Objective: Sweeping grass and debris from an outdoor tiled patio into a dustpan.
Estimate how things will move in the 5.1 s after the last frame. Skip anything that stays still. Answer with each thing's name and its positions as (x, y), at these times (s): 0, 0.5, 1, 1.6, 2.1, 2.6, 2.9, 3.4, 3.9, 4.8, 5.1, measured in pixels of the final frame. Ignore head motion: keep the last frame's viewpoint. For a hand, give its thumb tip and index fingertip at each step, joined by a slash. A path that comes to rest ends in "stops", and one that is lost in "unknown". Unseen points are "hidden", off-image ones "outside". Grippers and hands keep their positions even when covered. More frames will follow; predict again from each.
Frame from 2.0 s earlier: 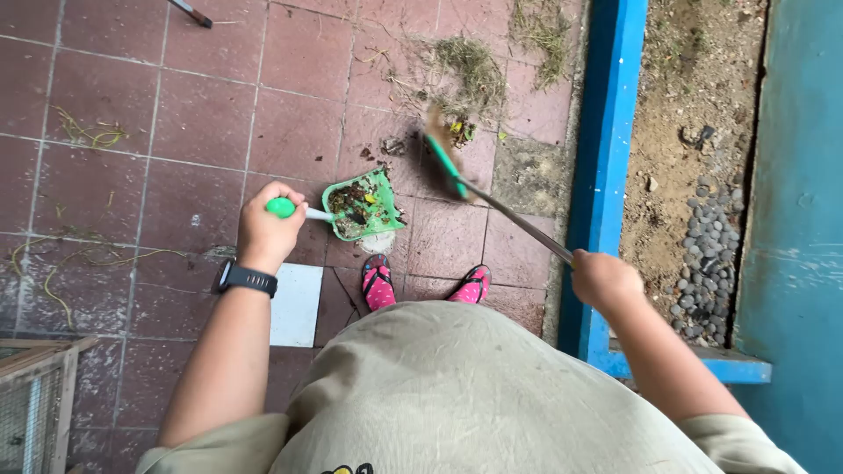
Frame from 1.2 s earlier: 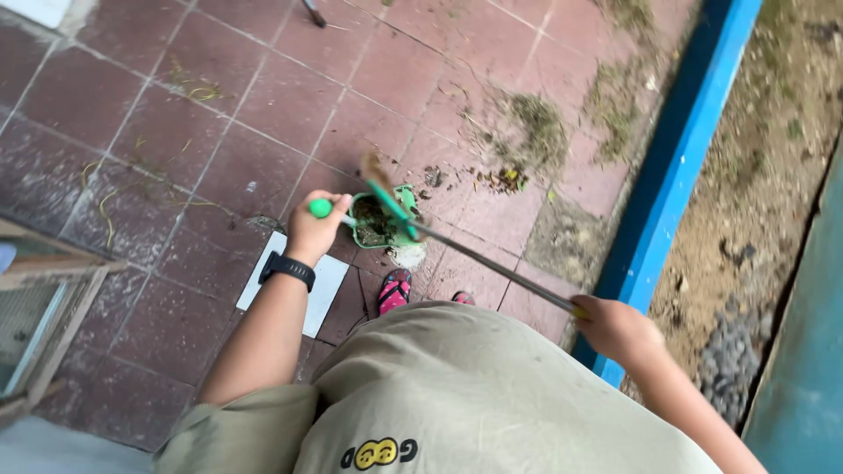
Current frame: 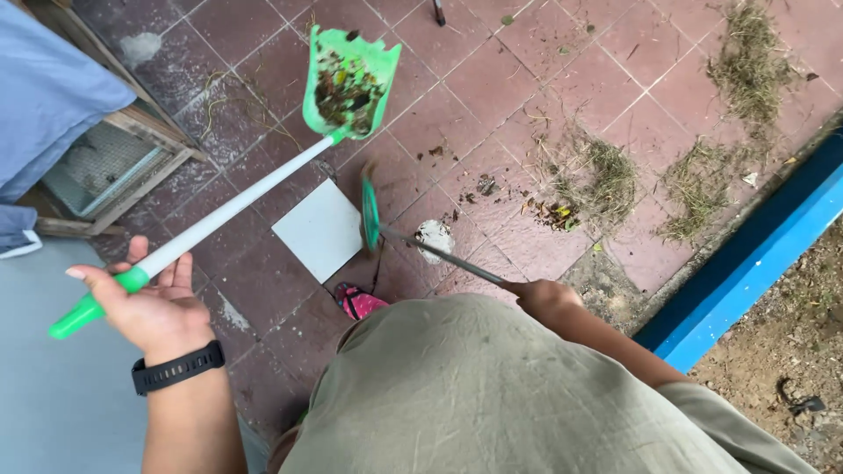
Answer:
green long-handled dustpan: (345, 95) (337, 107) (234, 10) (203, 37) (283, 19) (327, 28) (396, 76) (516, 78) (558, 111) (555, 142) (551, 146)
green broom with metal handle: (378, 225) (480, 216) (274, 138) (393, 154) (377, 69) (451, 174) (475, 156) (528, 215) (579, 182) (633, 288) (563, 277)
pile of dead leaves and dirt: (345, 95) (337, 107) (232, 8) (203, 37) (282, 19) (326, 28) (394, 75) (516, 76) (558, 109) (558, 140) (554, 142)
left hand: (69, 279)/(121, 271) (65, 270)/(111, 263) outside outside outside/(39, 112) (84, 56)/(118, 85) (188, 54)/(206, 78) (332, 16)/(336, 38) (466, 11)/(460, 21) (539, 83)/(532, 79) (540, 117)/(537, 107)
right hand: (522, 301)/(503, 286) (616, 284)/(590, 273) (415, 202)/(402, 189) (500, 240)/(494, 228) (463, 196)/(465, 181) (509, 307)/(510, 295) (527, 310)/(530, 292) (583, 360)/(581, 343) (577, 340)/(581, 330) (560, 401)/(557, 411) (506, 347)/(502, 353)

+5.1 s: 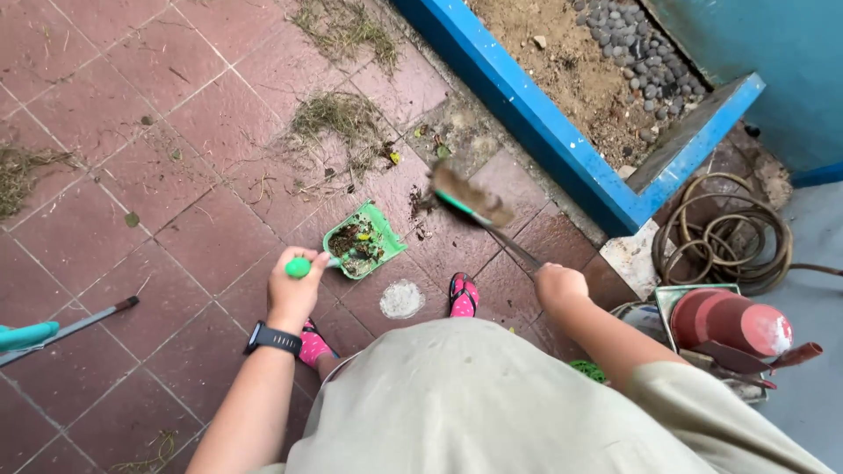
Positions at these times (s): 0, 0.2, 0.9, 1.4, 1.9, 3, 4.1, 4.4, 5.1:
green long-handled dustpan: (360, 245) (357, 248) (355, 245) (350, 251) (345, 253) (313, 291) (381, 232) (406, 206) (397, 187)
green broom with metal handle: (474, 215) (420, 236) (436, 243) (405, 210) (402, 277) (372, 271) (474, 171) (505, 119) (444, 172)
pile of dead leaves and dirt: (356, 242) (356, 245) (355, 241) (347, 247) (342, 257) (307, 288) (377, 231) (401, 206) (395, 184)
left hand: (328, 259)/(314, 260) (335, 252)/(321, 255) (330, 255)/(319, 256) (328, 256)/(317, 257) (326, 260)/(315, 261) (275, 298)/(265, 301) (327, 233)/(316, 238) (373, 214)/(362, 210) (370, 186)/(370, 176)
right hand: (549, 281)/(552, 282) (576, 286)/(574, 279) (534, 320)/(535, 324) (567, 292)/(567, 279) (534, 312)/(544, 321) (545, 298)/(541, 298) (632, 226)/(630, 220) (603, 184)/(604, 187) (628, 205)/(613, 189)

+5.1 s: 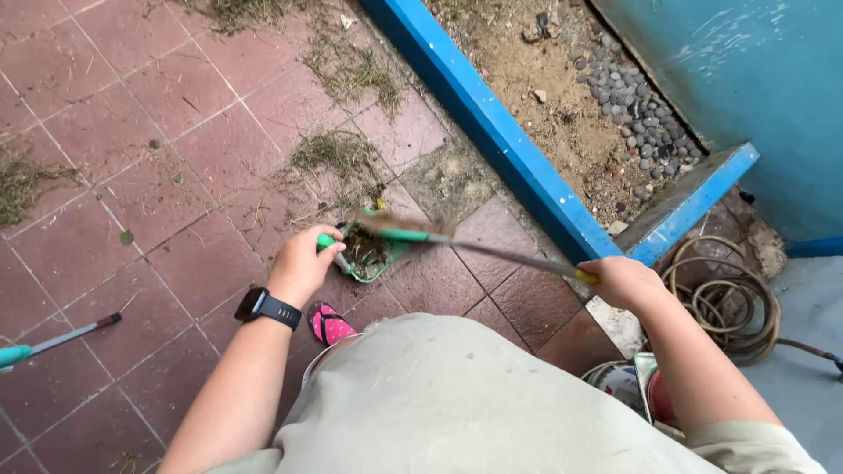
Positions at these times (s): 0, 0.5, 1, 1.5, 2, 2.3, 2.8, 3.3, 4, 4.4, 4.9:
green long-handled dustpan: (365, 253) (363, 257) (366, 261) (354, 264) (354, 268) (350, 270) (329, 281) (317, 284) (294, 298) (289, 298) (279, 296)
green broom with metal handle: (419, 236) (421, 255) (440, 238) (437, 268) (474, 236) (398, 287) (450, 230) (397, 240) (412, 230) (366, 269) (290, 231)
pile of dead leaves and dirt: (364, 250) (363, 255) (361, 261) (351, 264) (349, 269) (345, 272) (325, 282) (314, 285) (290, 299) (287, 298) (276, 297)
left hand: (339, 251)/(340, 241) (339, 262)/(342, 250) (336, 264)/(338, 254) (322, 268)/(323, 259) (322, 288)/(321, 273) (312, 291)/(311, 281) (267, 311)/(266, 301) (252, 320)/(251, 312) (208, 349)/(206, 338) (224, 312)/(224, 303) (218, 309)/(218, 299)
right hand: (591, 289)/(580, 269) (520, 314)/(520, 313) (580, 306)/(570, 295) (536, 320)/(539, 322) (582, 303)/(581, 303) (551, 326)/(541, 318) (568, 299)/(564, 289) (537, 288)/(535, 286) (537, 282)/(538, 276) (494, 321)/(491, 309) (484, 308)/(476, 282)

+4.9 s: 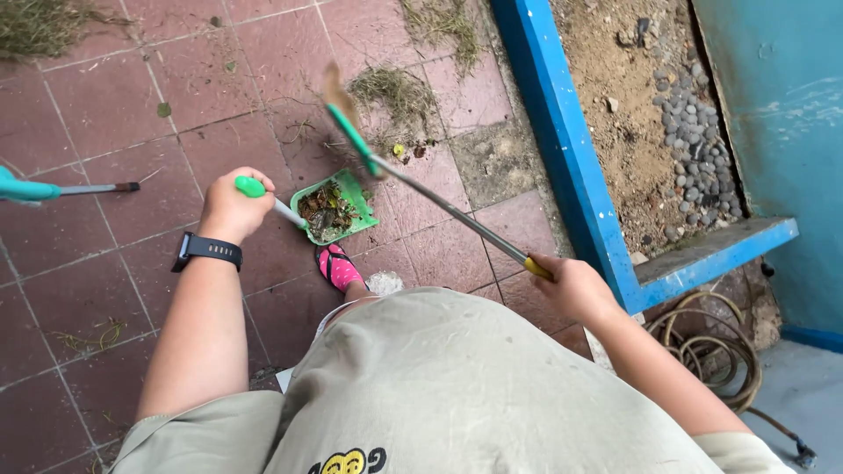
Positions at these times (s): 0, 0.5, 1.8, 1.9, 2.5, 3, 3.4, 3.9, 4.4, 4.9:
green long-handled dustpan: (331, 209) (319, 210) (291, 207) (290, 209) (274, 197) (240, 235) (249, 328) outside outside outside
green broom with metal handle: (364, 147) (307, 140) (310, 129) (313, 155) (298, 93) (279, 61) (234, 175) outside outside outside
pile of dead leaves and dirt: (327, 209) (316, 210) (289, 207) (288, 209) (270, 196) (237, 237) (249, 330) outside outside outside
left hand: (270, 201)/(272, 192) (270, 208)/(273, 199) (234, 209)/(235, 201) (234, 209)/(234, 202) (220, 203)/(217, 196) (103, 306)/(117, 312) outside outside outside outside
right hand: (532, 286)/(529, 259) (510, 275)/(508, 254) (492, 249)/(489, 239) (487, 267)/(484, 244) (486, 229)/(483, 208) (467, 168)/(464, 151) (417, 156)/(402, 160) (265, 281)/(246, 277) (152, 471)/outside outside

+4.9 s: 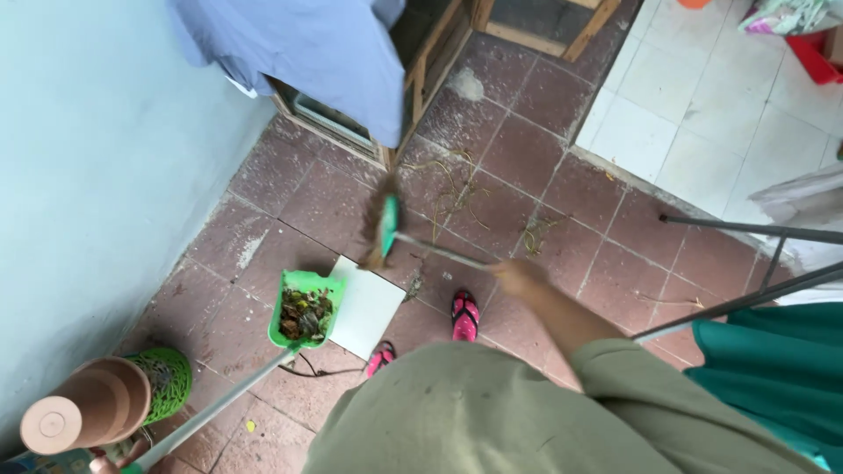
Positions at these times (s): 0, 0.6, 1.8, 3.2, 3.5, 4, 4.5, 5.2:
green long-handled dustpan: (304, 313) (377, 223) (507, 141) (577, 113) (620, 93) (647, 70) (678, 97) (709, 120)
green broom with metal handle: (390, 232) (443, 138) (568, 33) (629, 156) (685, 142) (722, 63) (654, 212) (770, 201)
tangle of dry grass stems: (448, 182) (491, 187) (562, 231) (562, 231) (562, 231) (562, 231) (543, 249) (505, 281)
pile of dead leaves and dirt: (304, 315) (376, 224) (505, 141) (576, 112) (618, 92) (646, 68) (680, 95) (711, 118)
left hand: (97, 425)/(118, 417) (178, 373)/(223, 367) (348, 129)/(353, 145) (516, 17)/(513, 30) outside outside outside outside
right hand: (502, 280)/(491, 269) (573, 200)/(559, 187) (620, 162)/(617, 148) (617, 265)/(615, 267) (697, 255)/(694, 259) (665, 159)/(661, 160) (577, 244)/(573, 253) (656, 219)/(656, 226)

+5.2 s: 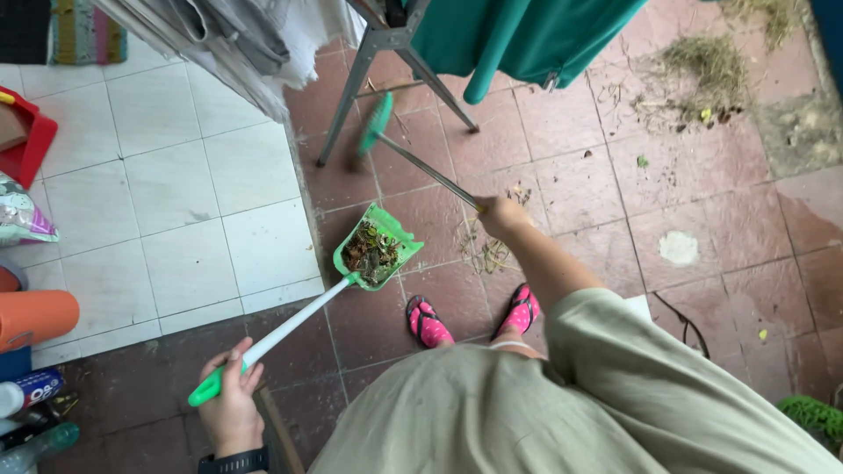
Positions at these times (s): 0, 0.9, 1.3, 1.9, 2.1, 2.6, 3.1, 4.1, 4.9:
green long-handled dustpan: (373, 252) (452, 278) (450, 272) (447, 263) (443, 254) (474, 280) (512, 270) (498, 267) (499, 270)
green broom with metal handle: (375, 129) (500, 211) (582, 269) (522, 312) (526, 335) (588, 274) (662, 266) (645, 283) (592, 287)
tangle of dry grass stems: (483, 246) (483, 246) (574, 288) (581, 290) (581, 290) (623, 268) (617, 260) (617, 260) (503, 268)
pile of dead leaves and dirt: (370, 252) (450, 277) (448, 270) (445, 261) (442, 252) (472, 278) (509, 269) (494, 267) (490, 271)
left hand: (234, 357)/(232, 354) (285, 343)/(286, 335) unknown
right hand: (483, 214)/(476, 205) (653, 369)/(641, 345) (693, 405)/(680, 380) outside/(677, 447) (660, 451)/(652, 441) (702, 421)/(698, 405) (700, 421)/(698, 422) (698, 415)/(694, 421) (701, 462)/(701, 448)

